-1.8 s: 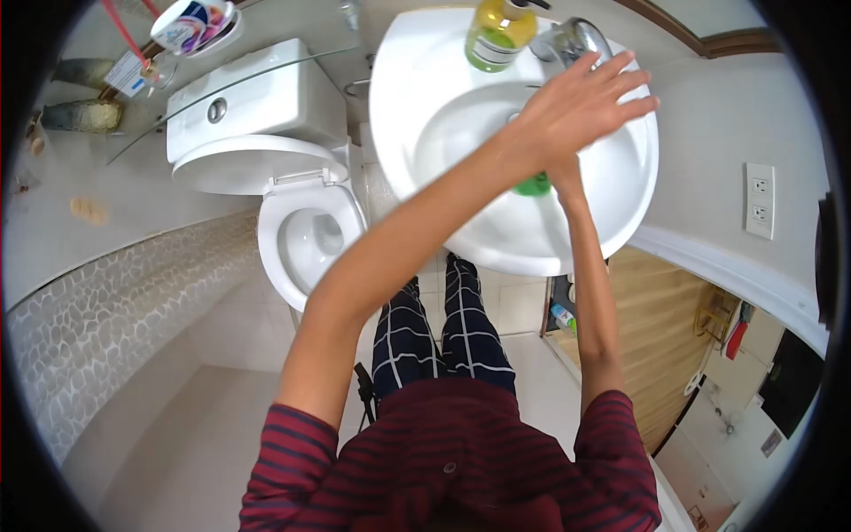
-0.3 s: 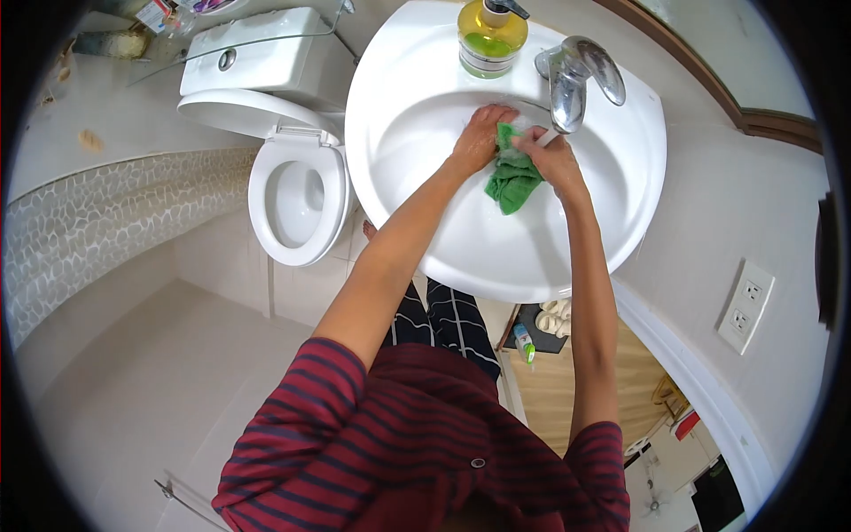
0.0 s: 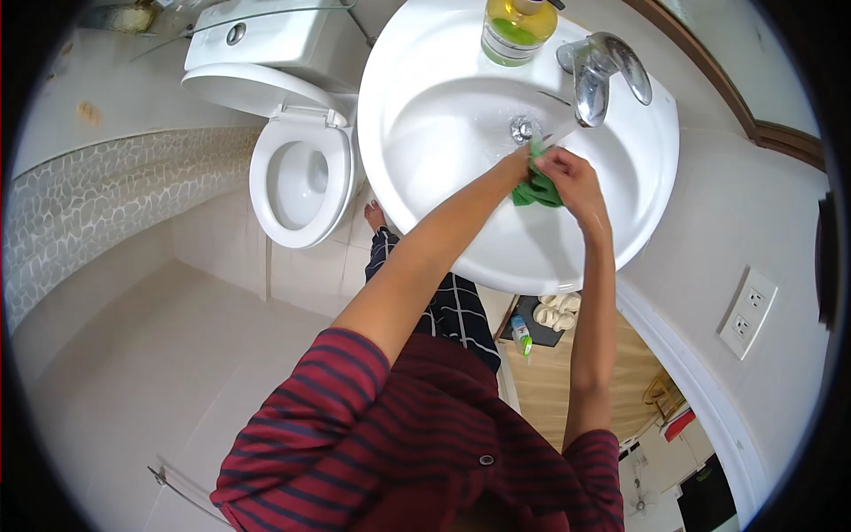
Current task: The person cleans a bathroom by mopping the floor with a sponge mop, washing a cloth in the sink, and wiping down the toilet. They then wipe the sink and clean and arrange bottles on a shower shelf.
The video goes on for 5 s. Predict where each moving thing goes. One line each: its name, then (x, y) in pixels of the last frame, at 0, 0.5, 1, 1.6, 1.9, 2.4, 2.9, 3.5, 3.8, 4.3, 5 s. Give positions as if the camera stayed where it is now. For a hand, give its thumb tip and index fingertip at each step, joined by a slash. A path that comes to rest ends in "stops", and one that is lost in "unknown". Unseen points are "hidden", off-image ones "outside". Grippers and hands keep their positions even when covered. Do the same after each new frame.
green cloth: (537, 185) (536, 179) (590, 199) (660, 245) (655, 243) (556, 190) (535, 132) (557, 213) (545, 204) (593, 299) (585, 278)
left hand: (545, 149)/(551, 132) (550, 130)/(552, 120) (549, 171)/(540, 160) (533, 143)/(529, 148) (581, 139)/(569, 153) (556, 113)/(535, 118) (498, 109)/(480, 112) (577, 221)/(572, 211) (550, 163)/(548, 190) (636, 191)/(601, 204) (569, 135)/(559, 152)
right hand: (540, 161)/(540, 167) (551, 149)/(552, 152) (649, 197)/(651, 188) (773, 290)/(770, 265) (746, 266)/(746, 249) (592, 220)/(606, 206) (544, 135)/(551, 119) (561, 175)/(541, 159) (584, 181)/(563, 164) (545, 314)/(580, 299) (552, 293)/(574, 310)

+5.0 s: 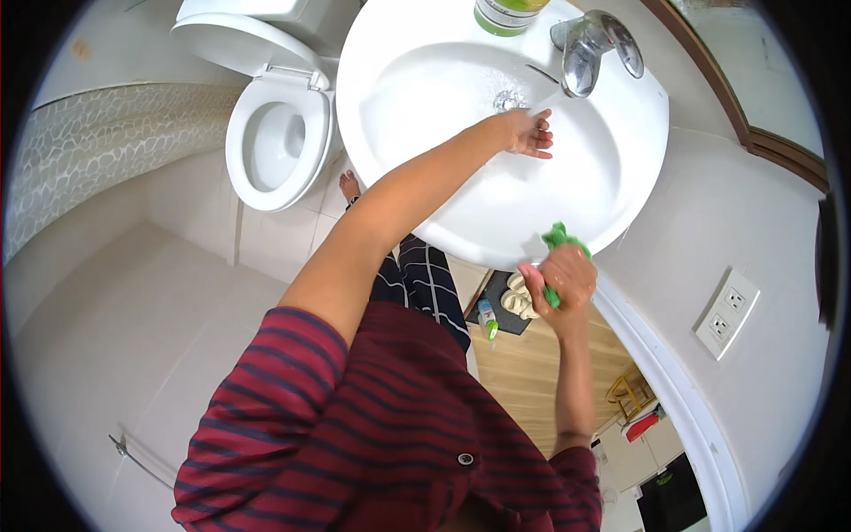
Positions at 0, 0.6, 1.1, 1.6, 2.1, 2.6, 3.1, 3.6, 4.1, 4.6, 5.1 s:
green cloth: (560, 249) (530, 301) (565, 285) (610, 261) (633, 59) (590, 232) outside (445, 6) (457, 25) (352, 113) (410, 203)
yellow soap pump bottle: (509, 12) (509, 12) (509, 12) (509, 12) (509, 12) outside outside outside outside outside outside
left hand: (554, 112)/(542, 127) (589, 165)/(574, 169) (558, 149)/(555, 159) (596, 63)/(651, 57) (476, 69)/(471, 16) (506, 29)/outside outside (324, 2)/outside (300, 4)/outside outside (497, 21)/outside
right hand: (523, 262)/(546, 283) (521, 280)/(529, 300) (546, 258)/(555, 278) (672, 256)/(669, 240) (592, 55)/(599, 29) (583, 247)/(599, 223) outside (403, 12)/outside (465, 3)/(484, 3) (343, 160)/(322, 125) (402, 231)/(401, 202)

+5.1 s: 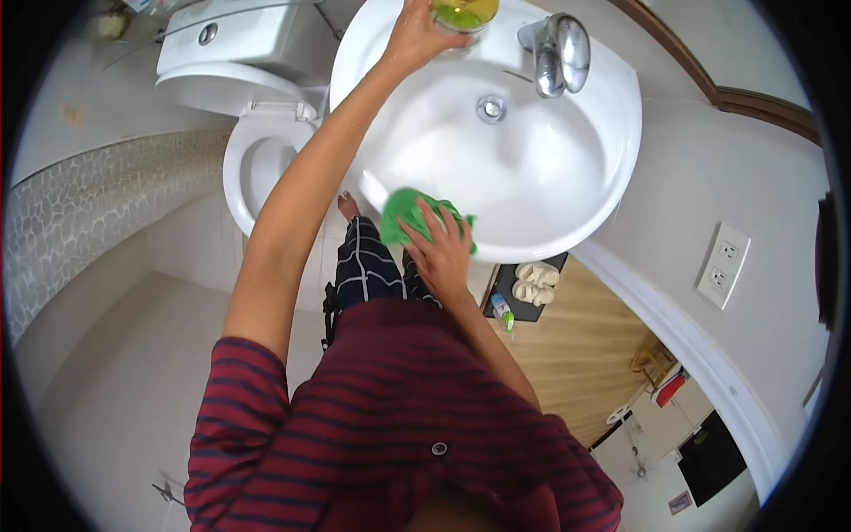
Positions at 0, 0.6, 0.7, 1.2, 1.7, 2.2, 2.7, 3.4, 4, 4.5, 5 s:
green cloth: (418, 217) (636, 95) (627, 77) (449, 228) outside (133, 58) (142, 52) (322, 15) (169, 74) (211, 67) (239, 83)
white toilet lid: (233, 89) (233, 89) (233, 89) (233, 89) (233, 89) (233, 89) (233, 89) (243, 89) (233, 136) (233, 155) (233, 168)
left hand: (469, 39)/outside (548, 97)/(590, 76) (550, 99)/(590, 78) (454, 185)/(454, 169) (159, 123)/(156, 104) (173, 216)/(178, 209) (139, 184)/(143, 177) (168, 79)/(142, 86) (169, 164)/(144, 159) (177, 195)/(154, 189) (179, 208)/(165, 202)
right hand: (414, 243)/(409, 218) (615, 78)/(634, 72) (584, 56)/(599, 44) (500, 184)/(489, 157) outside (139, 64)/(120, 67) (134, 42)/(120, 46) (348, 15)/outside (157, 87)/(143, 77) (215, 79)/(204, 74) (240, 89)/(240, 84)

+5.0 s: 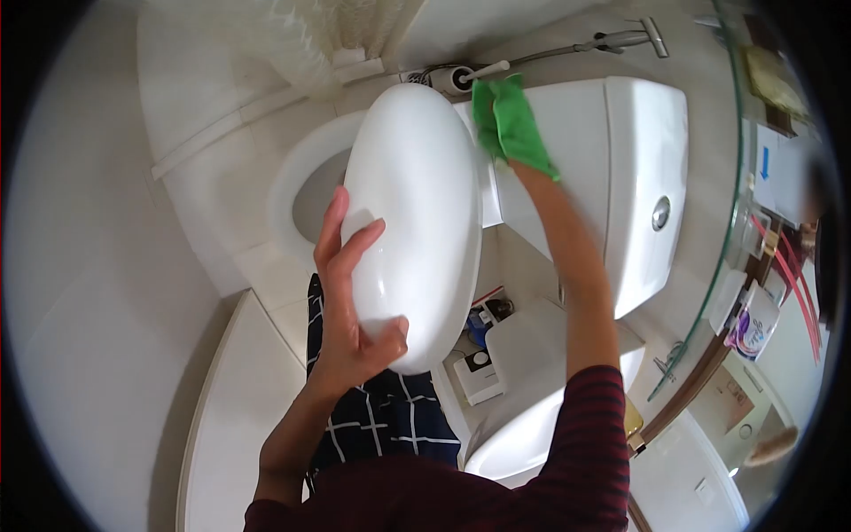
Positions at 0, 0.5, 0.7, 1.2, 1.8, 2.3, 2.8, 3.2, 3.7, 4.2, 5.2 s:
green cloth: (512, 125) (513, 305) (644, 206) (554, 280) (499, 261) (460, 248) (489, 221) (351, 242) (426, 90) (404, 324) (253, 224)
white toilet lid: (415, 223) (406, 224) (402, 227) (407, 228) (587, 214) (580, 206) stops
left hand: (404, 316)/(375, 226) (361, 324)/(342, 237) (358, 327)/(338, 240) (370, 320)/(350, 237) (670, 261)/(695, 191) (553, 223)/(558, 114) (292, 355)/(287, 339) (296, 373)/(291, 360) (309, 387)/(303, 378) unknown
right hand: (505, 131)/(508, 123) (563, 298)/(544, 269) (684, 235)/(716, 195) (544, 308)/(541, 292) (580, 275)/(576, 258) (477, 234)/(480, 226) (463, 226)/(478, 210) (337, 253)/(326, 232) (417, 107)/(421, 87) (404, 315)/(404, 303) (218, 195)/(220, 181)

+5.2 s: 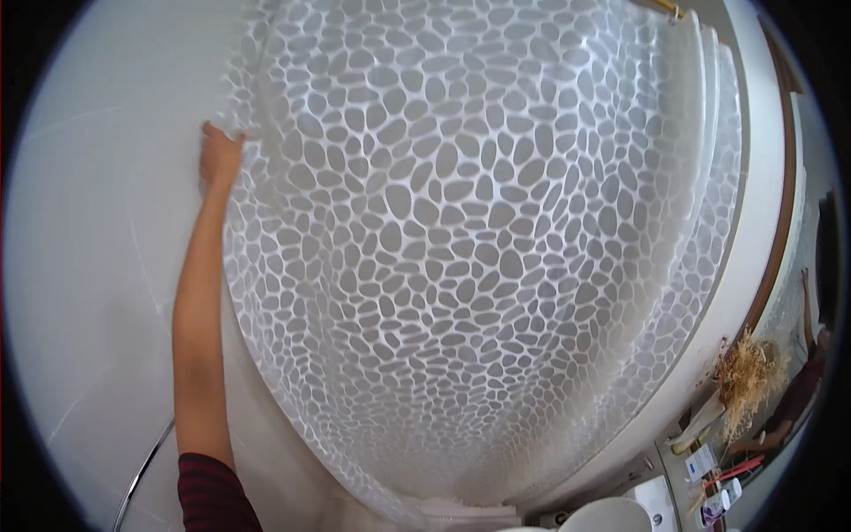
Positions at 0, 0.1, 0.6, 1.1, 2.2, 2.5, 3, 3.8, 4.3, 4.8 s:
green cloth: outside outside (461, 506) (302, 430) (306, 403) (313, 398) (349, 361) (391, 319) (378, 329) (375, 335)
pebble-patterned shower curtain: (459, 239) (445, 262) (466, 369) (486, 336) (446, 337) stops
clear bottle with white pump: hidden hidden hidden hidden (478, 259) (498, 267) (492, 260) (393, 304) (375, 313) (374, 319)
black body wash bottle with gold pump: hidden hidden hidden hidden (518, 268) (518, 268) (518, 268) (527, 284) stops
left hand: (237, 134)/(206, 122) (233, 142)/(205, 128) (290, 353)/(268, 340) (381, 358)/(389, 344) (298, 399)/(300, 398) (304, 392)/(307, 394) (350, 355)/(347, 356) (400, 318)/(398, 315) (383, 325)/(377, 323) (381, 331)/(375, 329)
right hand: outside/(465, 531) outside/(466, 528) (462, 504)/(455, 494) (307, 430)/(294, 419) (473, 271)/(486, 270) (495, 273)/(509, 263) (491, 266)/(499, 255) (526, 254)/(536, 255) (517, 260)/(526, 261) (539, 263)/(549, 260)

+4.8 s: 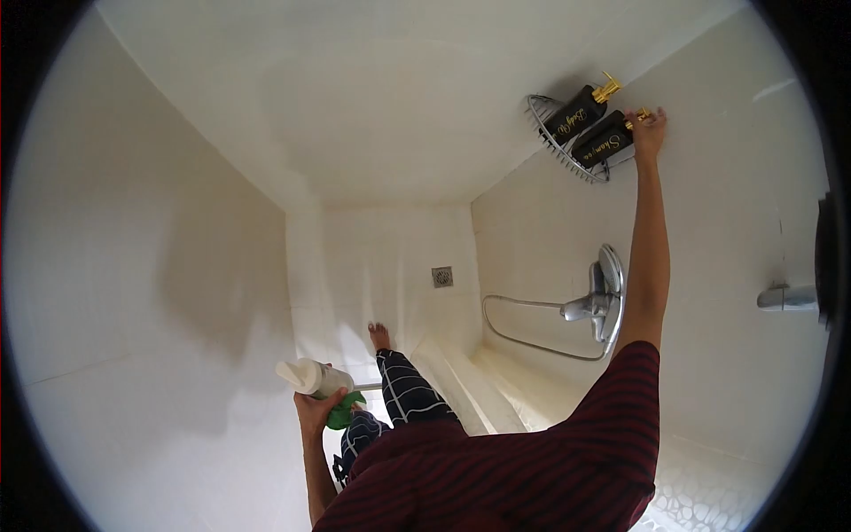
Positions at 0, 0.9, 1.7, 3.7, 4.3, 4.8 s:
green cloth: (344, 410) (342, 409) (332, 408) (360, 426) (342, 504) (328, 506)
pebble-patterned shower curtain: (519, 396) (519, 396) (647, 459) (377, 498) outside outside
clear bottle with white pump: (316, 379) (317, 379) (311, 385) (328, 412) (310, 506) (298, 503)
black shampoo bottle with gold pump: (602, 141) (596, 142) (557, 157) hidden hidden hidden
left hand: (346, 391)/(324, 369) (343, 391)/(323, 370) (332, 393)/(318, 377) (358, 417)/(332, 394) (335, 505)/(296, 483) (322, 496)/(281, 492)
right hand: (632, 107)/(649, 107) (621, 112)/(629, 120) (404, 336)/(408, 324) unknown

